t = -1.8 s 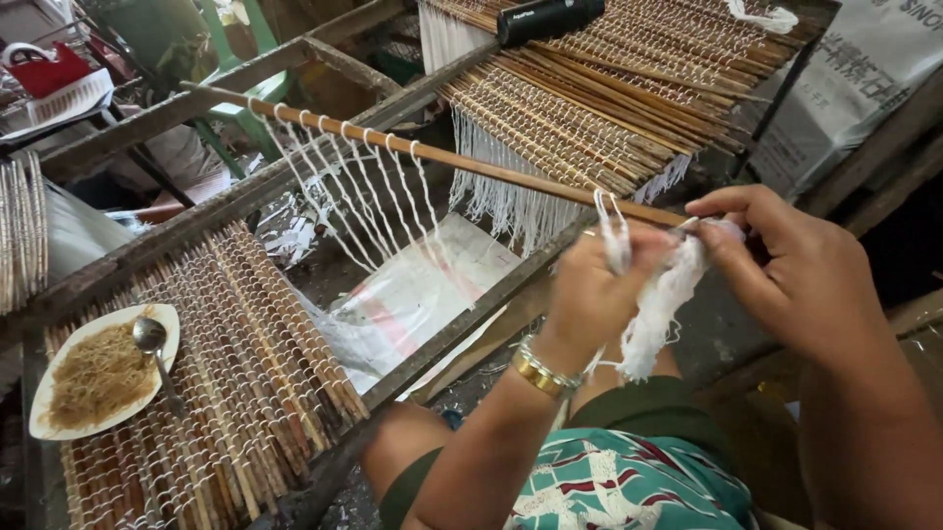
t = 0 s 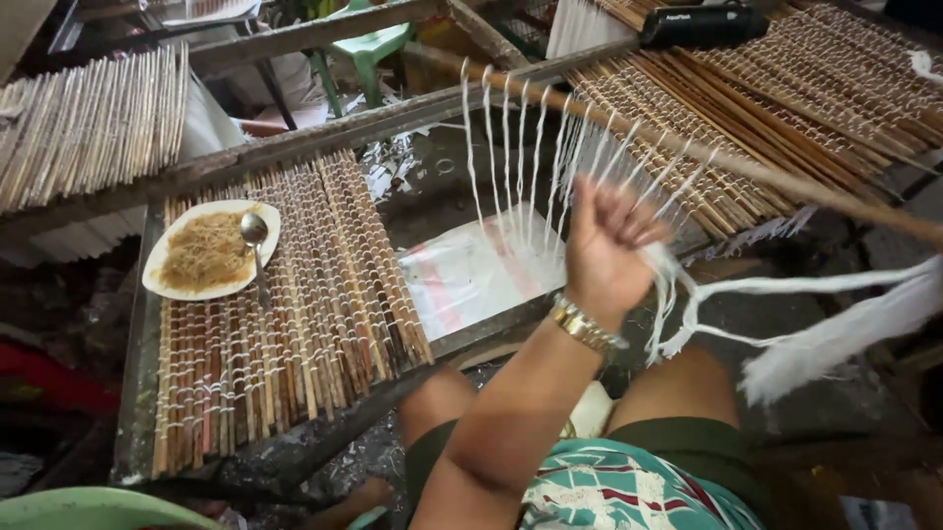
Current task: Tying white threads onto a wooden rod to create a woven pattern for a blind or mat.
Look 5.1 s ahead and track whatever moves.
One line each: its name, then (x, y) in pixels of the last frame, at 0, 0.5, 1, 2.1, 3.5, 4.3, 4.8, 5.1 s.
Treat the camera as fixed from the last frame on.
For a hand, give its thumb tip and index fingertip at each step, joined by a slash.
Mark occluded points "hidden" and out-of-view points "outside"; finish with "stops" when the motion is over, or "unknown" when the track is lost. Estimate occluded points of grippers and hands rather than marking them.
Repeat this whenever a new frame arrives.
wooden rod with hanging white threads: hidden (700, 88) (600, 146) (551, 153) (566, 148) (581, 143) (576, 146) (723, 65)
bundle of white threads: hidden (872, 285) (777, 357) (777, 339) (792, 346) (799, 346) (758, 332) (841, 307)
left hand: (585, 185)/(603, 219) (711, 287)/(725, 299) (799, 261)/(803, 259) (788, 291)/(798, 295) (746, 263)/(756, 256) (701, 228)/(720, 237) (651, 201)/(668, 219) (591, 272)/(612, 310)

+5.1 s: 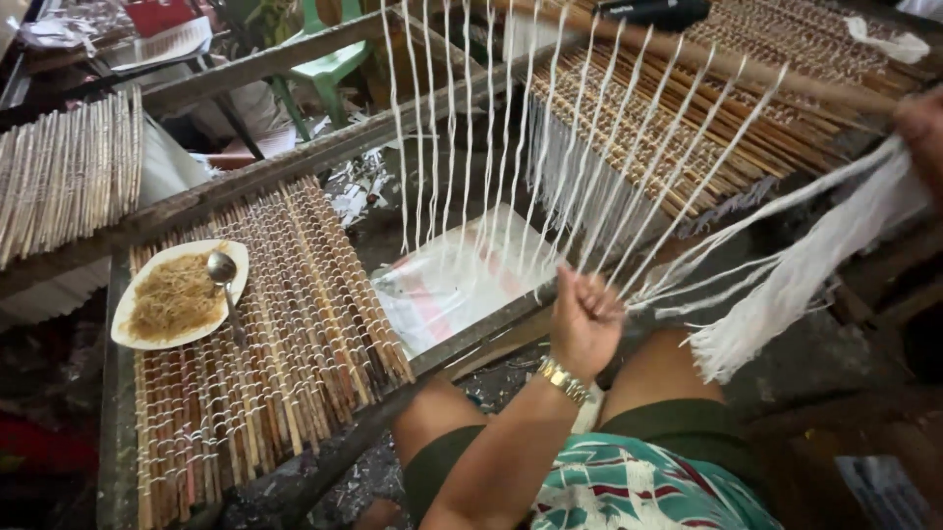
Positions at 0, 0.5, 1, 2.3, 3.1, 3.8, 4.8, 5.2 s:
wooden rod with hanging white threads: (663, 47) (546, 126) (499, 103) (474, 116) (431, 143) (430, 155) (451, 139) (461, 128)
bundle of white threads: (803, 268) (757, 274) (752, 304) (736, 315) (795, 331) (701, 415) stops
left hand: (557, 266)/(582, 300) (753, 207)/(776, 182) (709, 227)/(722, 235) (767, 275)/(772, 268) (589, 203)/(606, 200) (601, 219)/(616, 215) (699, 236)/(712, 229) (699, 232)/(703, 236)
right hand: (883, 129)/(900, 157) (834, 206)/(819, 202) (813, 245)/(803, 228) (797, 252)/(796, 216) outside (641, 406)/(634, 401) (743, 226)/(749, 217) (718, 237)/(731, 219)

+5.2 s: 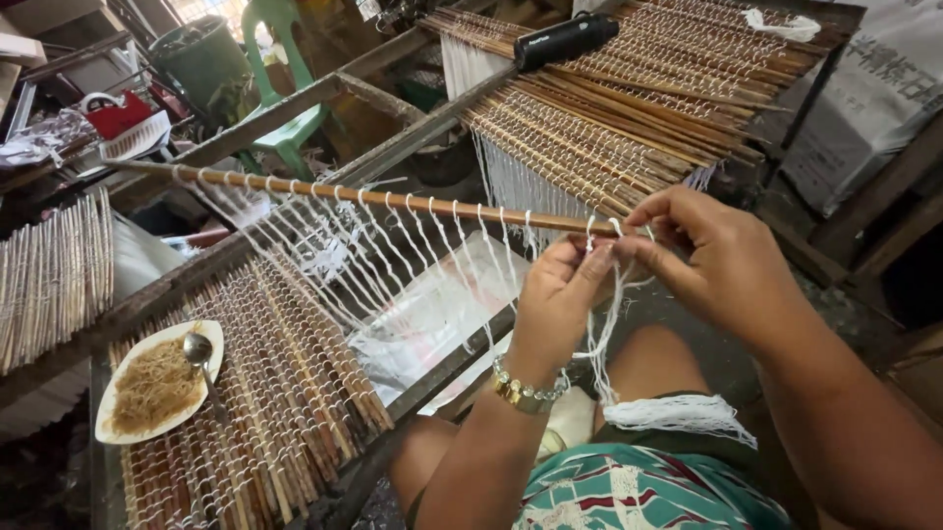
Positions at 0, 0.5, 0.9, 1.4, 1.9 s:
wooden rod with hanging white threads: (376, 197) (372, 188) (373, 196) (408, 68) (402, 232)
left hand: (607, 252)/(616, 252) (571, 246)/(582, 260) (521, 248)/(542, 264) (530, 397)/(546, 419) (551, 400)/(558, 410)
right hand: (622, 253)/(633, 234) (650, 243)/(625, 225) (631, 227)/(600, 209) (581, 67)/(586, 63) (503, 266)/(493, 256)

